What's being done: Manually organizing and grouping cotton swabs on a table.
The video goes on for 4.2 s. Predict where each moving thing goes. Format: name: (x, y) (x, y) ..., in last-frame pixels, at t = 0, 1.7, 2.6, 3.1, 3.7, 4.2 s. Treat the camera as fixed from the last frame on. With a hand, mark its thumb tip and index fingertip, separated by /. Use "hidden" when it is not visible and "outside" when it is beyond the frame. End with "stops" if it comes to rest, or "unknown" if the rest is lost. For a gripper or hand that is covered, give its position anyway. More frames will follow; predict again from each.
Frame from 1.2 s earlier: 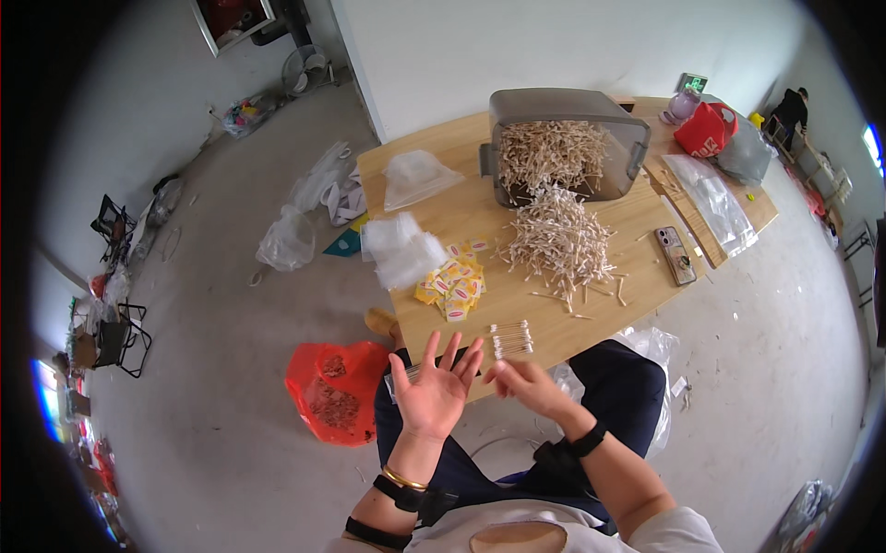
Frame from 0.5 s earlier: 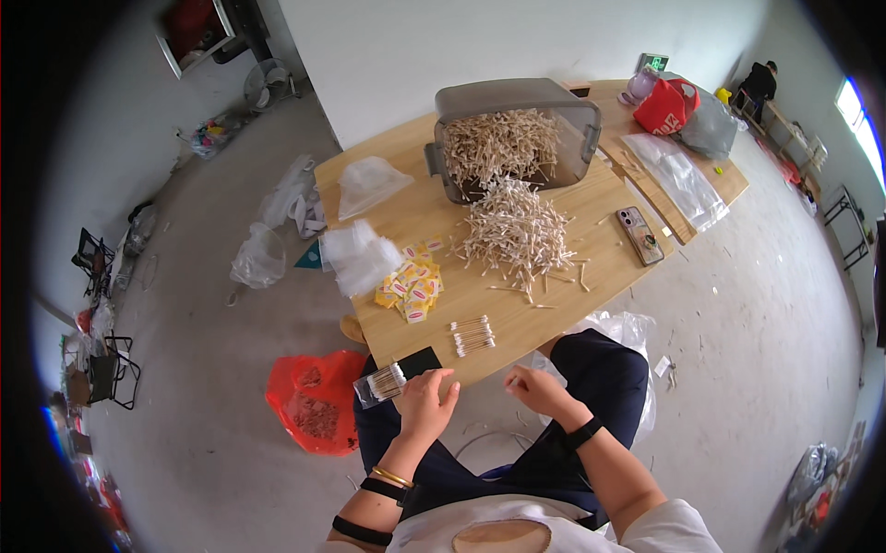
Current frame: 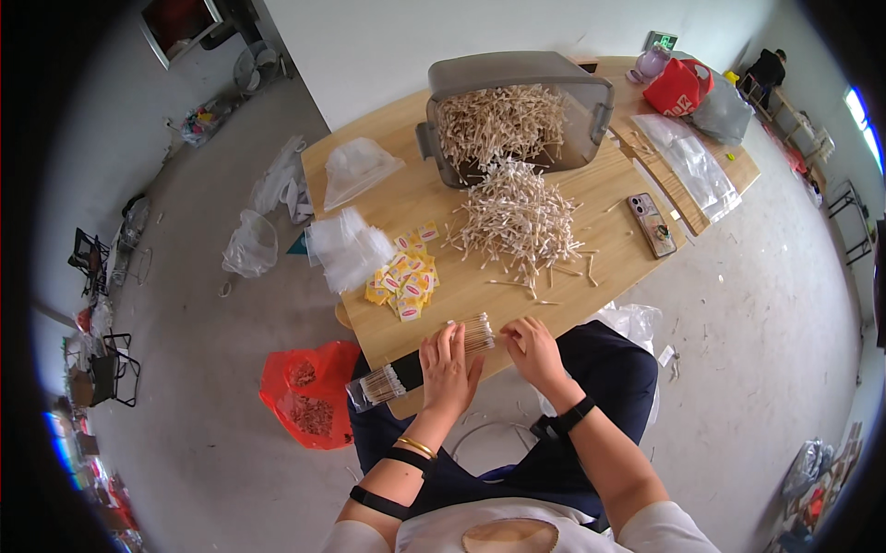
left hand: (480, 359)/(460, 326) (486, 369)/(464, 330) (489, 361)/(446, 324) (475, 303)/(474, 298) (451, 341)/(445, 322) (487, 362)/(447, 322)
right hand: (509, 340)/(507, 334) (490, 337)/(490, 306) (473, 363)/(481, 318) stops

